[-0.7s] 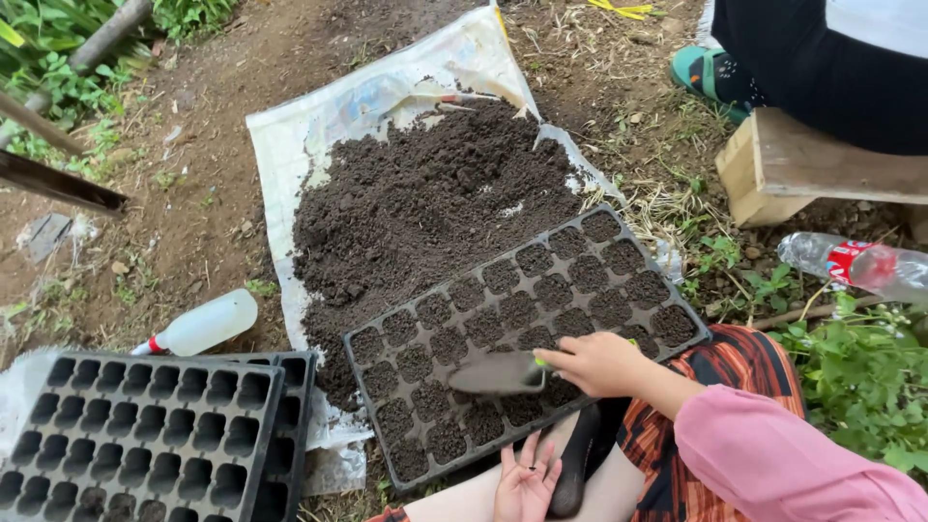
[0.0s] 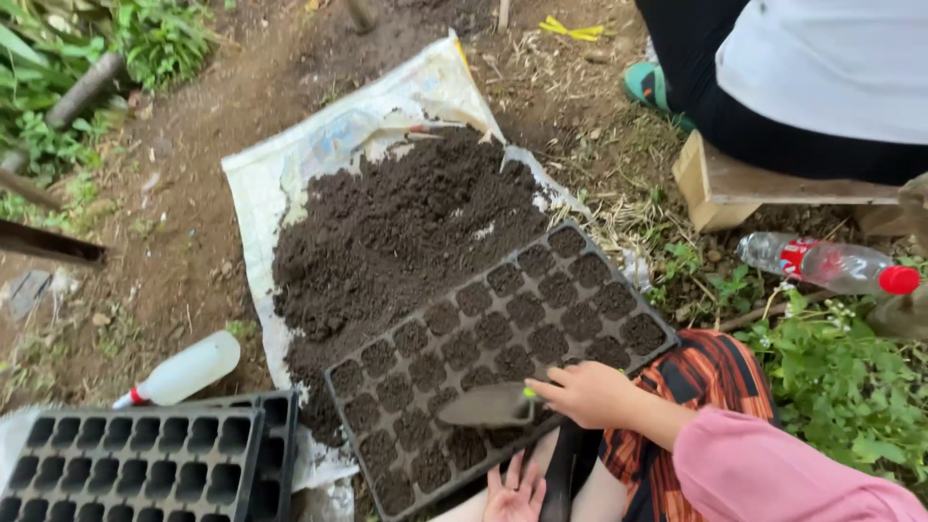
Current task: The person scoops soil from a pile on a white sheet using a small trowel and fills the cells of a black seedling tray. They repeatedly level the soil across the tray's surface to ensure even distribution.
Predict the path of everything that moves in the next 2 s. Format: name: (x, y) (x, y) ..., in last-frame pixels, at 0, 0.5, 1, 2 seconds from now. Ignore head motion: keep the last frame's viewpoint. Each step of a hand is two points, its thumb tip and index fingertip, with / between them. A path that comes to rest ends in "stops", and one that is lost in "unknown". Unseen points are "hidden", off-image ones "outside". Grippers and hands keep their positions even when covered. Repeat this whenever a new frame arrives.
small garden trowel with green handle: (497, 405) (571, 228) (554, 344) (455, 338)
left hand: (518, 486)/(493, 446) (518, 482)/(505, 445) (518, 483)/(507, 444) (526, 475)/(517, 444)
right hand: (548, 396)/(530, 372) (596, 257)/(598, 241) (604, 353)/(584, 332) (491, 371)/(488, 347)

